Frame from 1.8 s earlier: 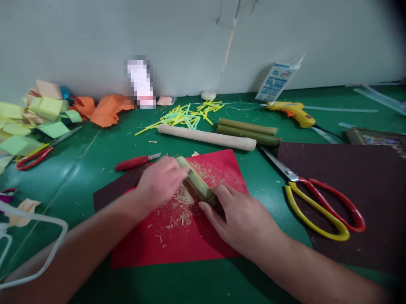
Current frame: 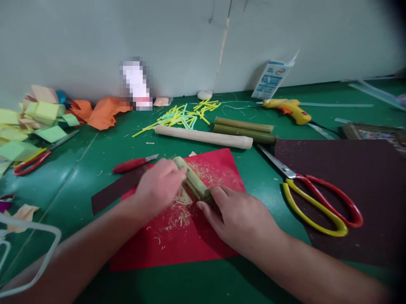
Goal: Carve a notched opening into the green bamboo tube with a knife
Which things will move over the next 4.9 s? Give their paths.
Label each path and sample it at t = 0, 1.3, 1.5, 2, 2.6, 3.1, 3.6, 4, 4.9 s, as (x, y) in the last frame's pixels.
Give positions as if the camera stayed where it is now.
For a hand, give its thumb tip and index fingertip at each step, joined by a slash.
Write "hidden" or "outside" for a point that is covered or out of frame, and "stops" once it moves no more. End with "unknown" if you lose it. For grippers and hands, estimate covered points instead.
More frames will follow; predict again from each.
small dark sandpaper strip: (186, 171) (186, 173) (190, 178) (190, 178) (185, 170) (183, 168) (166, 185) (165, 186) (179, 170)
left hand: (185, 178)/(186, 177) (189, 189)/(192, 187) (190, 188)/(192, 186) (188, 184)/(189, 183) (187, 184)/(187, 183) (185, 179)/(186, 178) (171, 162)/(174, 165) (172, 167)/(177, 164) (177, 182)/(186, 173)

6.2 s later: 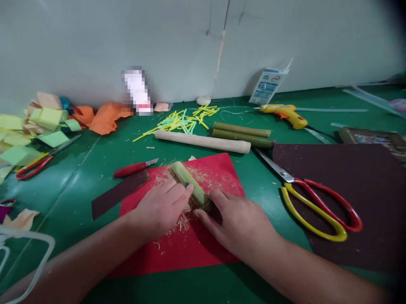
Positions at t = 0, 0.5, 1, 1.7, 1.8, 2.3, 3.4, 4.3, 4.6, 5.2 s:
small dark sandpaper strip: (187, 185) (179, 172) (185, 181) (186, 177) (186, 176) (166, 190) (192, 185) (166, 190) (168, 175) (177, 184)
left hand: (180, 189)/(188, 179) (181, 186)/(187, 177) (181, 187)/(189, 177) (183, 188)/(190, 180) (183, 186)/(189, 179) (178, 171)/(182, 166) (186, 188)/(191, 187) (177, 168)/(177, 170) (182, 176)/(185, 174) (190, 185)/(191, 179)

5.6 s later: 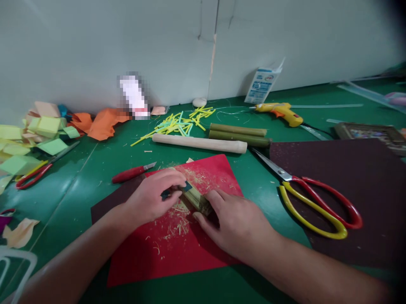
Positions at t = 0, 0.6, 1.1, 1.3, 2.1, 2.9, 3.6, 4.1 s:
notched green bamboo tube: (193, 194) (193, 188) (192, 187) (192, 188) (191, 186) (193, 183) (193, 189) (190, 187)
small dark sandpaper strip: (178, 189) (177, 171) (181, 175) (180, 177) (165, 193) hidden hidden hidden
left hand: (180, 191)/(188, 187) (172, 175)/(173, 172) (178, 181)/(182, 177) (176, 181)/(181, 174) (172, 178)/(180, 171) (185, 190)/(193, 186) (185, 187)/(192, 183) (182, 185)/(188, 180)
right hand: (200, 212)/(210, 208) (207, 207)/(215, 204) (204, 207)/(212, 202) (203, 208)/(208, 199) (201, 205)/(207, 200) (201, 204)/(208, 202) (200, 205)/(209, 203) (202, 204)/(211, 204)

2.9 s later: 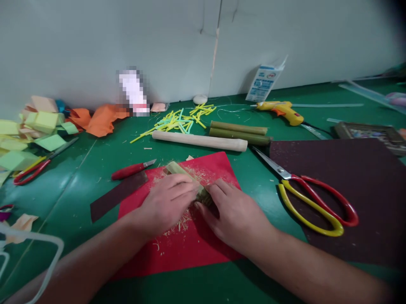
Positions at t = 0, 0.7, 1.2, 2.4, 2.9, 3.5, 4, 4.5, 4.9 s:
notched green bamboo tube: (192, 180) (192, 186) (188, 184) (190, 186) (190, 180) (193, 188) (191, 180) (190, 180) (192, 186)
left hand: (184, 187)/(192, 183) (184, 184)/(191, 180) (181, 182)/(187, 178) (182, 187)/(190, 180) (189, 195)/(196, 190) (193, 198)/(200, 195) (193, 197)/(200, 194) (187, 191)/(194, 188) (179, 185)/(187, 182)

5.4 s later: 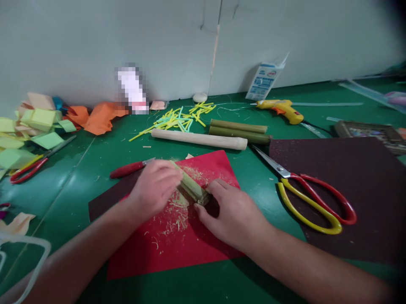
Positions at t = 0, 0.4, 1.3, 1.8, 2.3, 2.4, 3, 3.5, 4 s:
small dark sandpaper strip: hidden (163, 189) hidden hidden (179, 169) (176, 167) (166, 187) (184, 172) (191, 181)
left hand: (176, 178)/(184, 174) (173, 176)/(180, 172) (183, 190)/(191, 187) (181, 187)/(190, 182) (176, 176)/(183, 171) (177, 176)/(184, 171) (179, 180)/(186, 176) (183, 185)/(188, 182) (182, 184)/(187, 183)

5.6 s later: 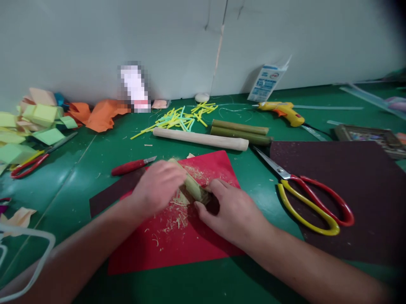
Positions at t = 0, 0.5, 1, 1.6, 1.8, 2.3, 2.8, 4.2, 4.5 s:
notched green bamboo tube: (191, 184) (186, 177) (193, 183) (200, 191) (191, 182) (193, 183) stops
left hand: (179, 181)/(187, 178) (183, 186)/(189, 184) (186, 188)/(193, 184) (193, 189)/(199, 188) (187, 182)/(193, 180) (188, 184)/(195, 181) (190, 186)/(196, 183) (188, 184)/(195, 181) (184, 180)/(191, 178)

